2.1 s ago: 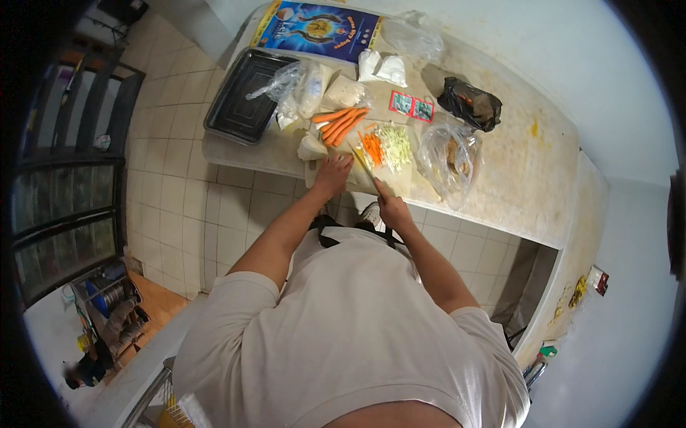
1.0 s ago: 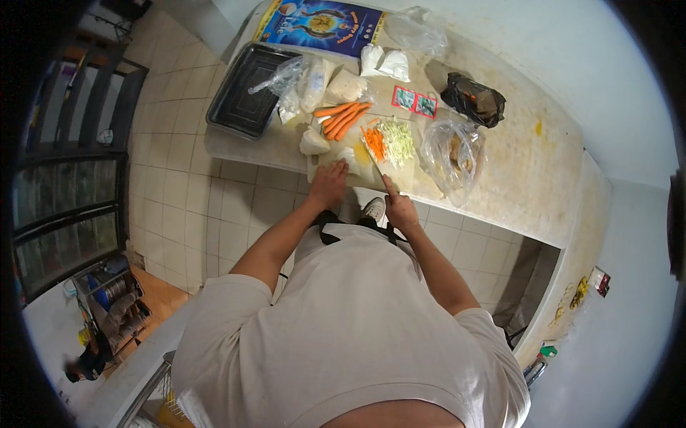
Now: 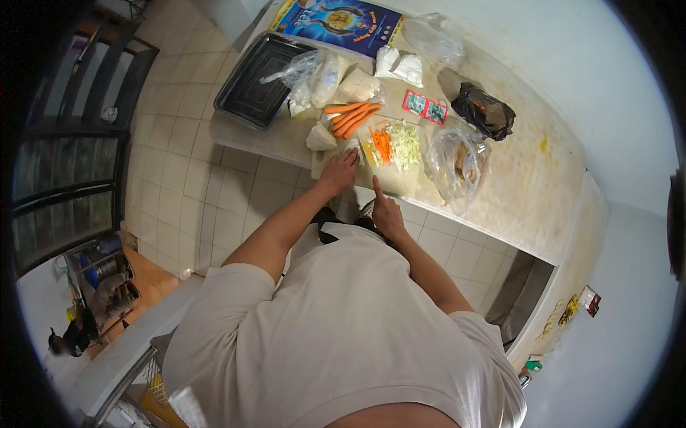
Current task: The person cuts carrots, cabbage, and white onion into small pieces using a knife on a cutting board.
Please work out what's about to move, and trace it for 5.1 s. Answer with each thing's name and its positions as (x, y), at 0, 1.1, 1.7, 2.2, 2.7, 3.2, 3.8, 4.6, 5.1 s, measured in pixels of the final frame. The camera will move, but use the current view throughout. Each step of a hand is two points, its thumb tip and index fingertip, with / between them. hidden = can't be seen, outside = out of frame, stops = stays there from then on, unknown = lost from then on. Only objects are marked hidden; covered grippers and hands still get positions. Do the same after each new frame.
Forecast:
left hand: (351, 174)/(356, 157) (344, 178)/(355, 156) (347, 177)/(358, 156) (346, 179)/(359, 157) (346, 179)/(359, 157) (344, 177)/(358, 157) (343, 178)/(358, 157) (343, 181)/(360, 161) (340, 183)/(359, 163)

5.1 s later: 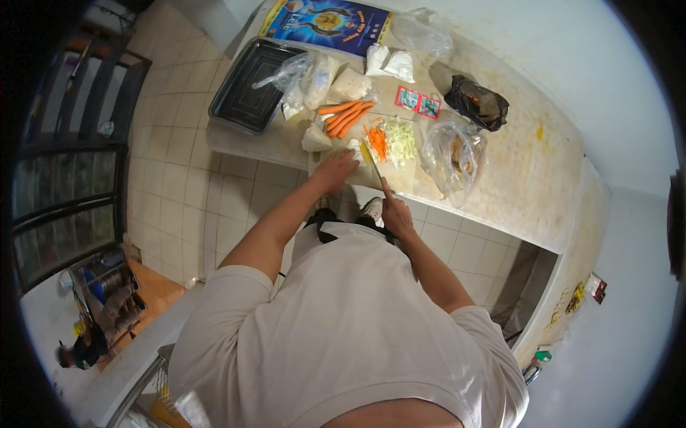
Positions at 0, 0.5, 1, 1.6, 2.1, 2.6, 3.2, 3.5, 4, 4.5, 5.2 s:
left hand: (338, 183)/(356, 162) (340, 183)/(356, 163) (340, 185)/(355, 162) (340, 184)/(354, 160) (341, 182)/(354, 161) (342, 182)/(354, 161) (342, 186)/(355, 162) (342, 182)/(353, 164) (344, 179)/(354, 163) (349, 178)/(355, 164) (353, 165)/(356, 158)

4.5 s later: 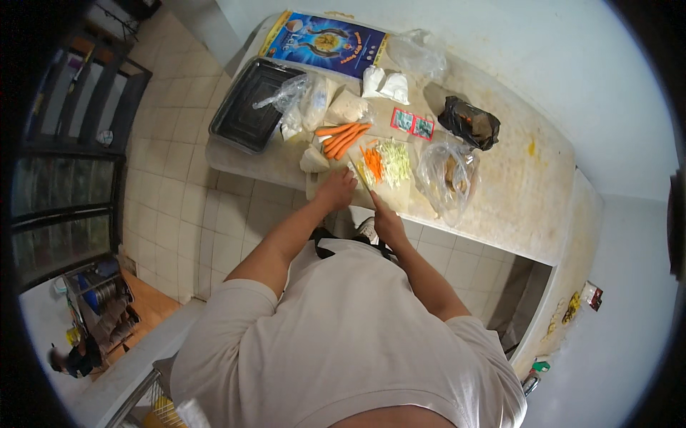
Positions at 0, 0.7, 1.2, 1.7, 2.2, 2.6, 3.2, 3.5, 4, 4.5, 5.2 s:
yellow-bladed kitchen knife: (366, 185) (369, 185) (368, 191) (367, 191) (367, 190) (365, 188) (368, 191) (370, 195) (367, 186) (379, 190) (369, 190)
left hand: (345, 198)/(350, 185) (349, 186)/(352, 179) (350, 185)/(351, 175) (349, 182)/(350, 175) (351, 183)/(350, 174) (350, 183)/(351, 176) (350, 185)/(347, 178) (353, 186)/(348, 180) (347, 185)/(345, 183) stops

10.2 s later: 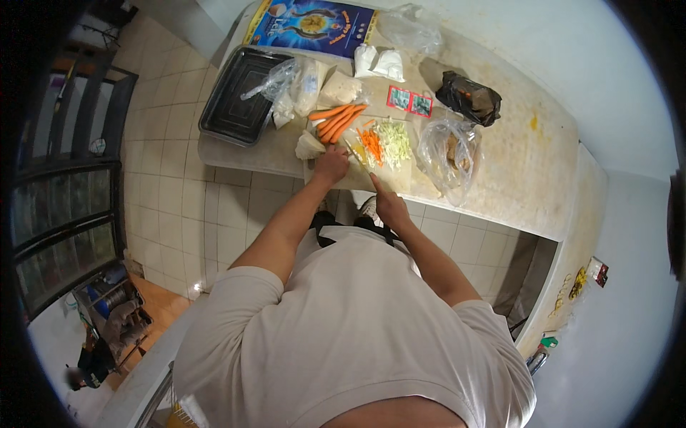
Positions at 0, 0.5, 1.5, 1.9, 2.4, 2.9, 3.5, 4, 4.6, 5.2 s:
right hand: (381, 197)/(375, 173) (383, 203)/(380, 178) (377, 205)/(375, 178) (375, 204)/(373, 178) (378, 205)/(375, 180) (387, 216)/(384, 192) (376, 207)/(376, 182) (376, 206)/(374, 181) (373, 200)/(370, 175) (375, 202)/(375, 178)

